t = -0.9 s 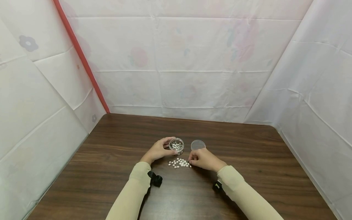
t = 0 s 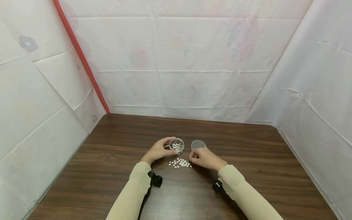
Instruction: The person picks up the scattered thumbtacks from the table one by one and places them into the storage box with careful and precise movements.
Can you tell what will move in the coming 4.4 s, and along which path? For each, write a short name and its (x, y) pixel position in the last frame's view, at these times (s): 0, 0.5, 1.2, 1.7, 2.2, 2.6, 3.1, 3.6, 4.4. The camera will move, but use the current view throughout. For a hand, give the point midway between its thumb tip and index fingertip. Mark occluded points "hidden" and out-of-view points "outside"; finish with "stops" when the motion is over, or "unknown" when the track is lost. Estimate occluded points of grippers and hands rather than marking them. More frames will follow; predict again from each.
silver thumbtack: (190, 159) (189, 156) (184, 147) (181, 143) (178, 143) hidden hidden hidden hidden
right hand: (185, 160) (184, 156) (180, 148) (176, 144) (173, 143) (173, 143) (176, 143) (180, 151) (185, 162)

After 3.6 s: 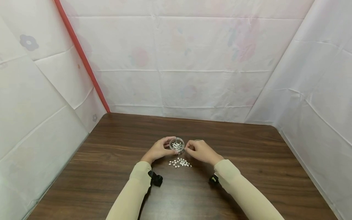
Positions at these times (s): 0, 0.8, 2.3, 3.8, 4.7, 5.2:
silver thumbtack: (191, 166) (191, 166) (191, 166) (187, 148) (181, 143) (180, 142)
right hand: (181, 150) (185, 162) (186, 168) (183, 149) (177, 144) (176, 142)

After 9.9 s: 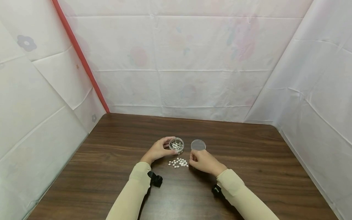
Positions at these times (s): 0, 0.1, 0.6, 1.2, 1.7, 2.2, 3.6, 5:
silver thumbtack: (190, 162) (190, 161) (189, 157) (185, 148) (182, 145) (180, 143) hidden hidden
right hand: (187, 162) (186, 161) (185, 156) (180, 148) (177, 145) (175, 144) (179, 148) (182, 167)

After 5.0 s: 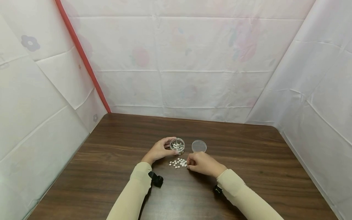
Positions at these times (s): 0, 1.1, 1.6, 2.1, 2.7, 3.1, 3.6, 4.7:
silver thumbtack: (188, 166) (188, 166) (188, 163) (188, 159) (186, 154) (184, 148) (181, 144) hidden
right hand: (183, 167) (184, 167) (184, 164) (184, 160) (182, 154) (180, 148) (177, 146) (180, 150)

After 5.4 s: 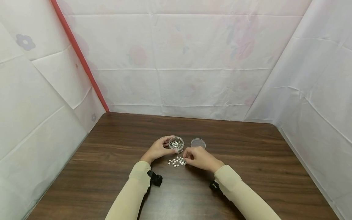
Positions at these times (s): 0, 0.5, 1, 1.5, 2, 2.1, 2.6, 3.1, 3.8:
silver thumbtack: hidden (185, 161) (185, 162) (185, 161) (186, 159) (186, 158) (184, 149) (179, 144) (179, 144)
right hand: (180, 160) (180, 163) (181, 164) (181, 163) (182, 160) (182, 159) (179, 150) (175, 146) (175, 145)

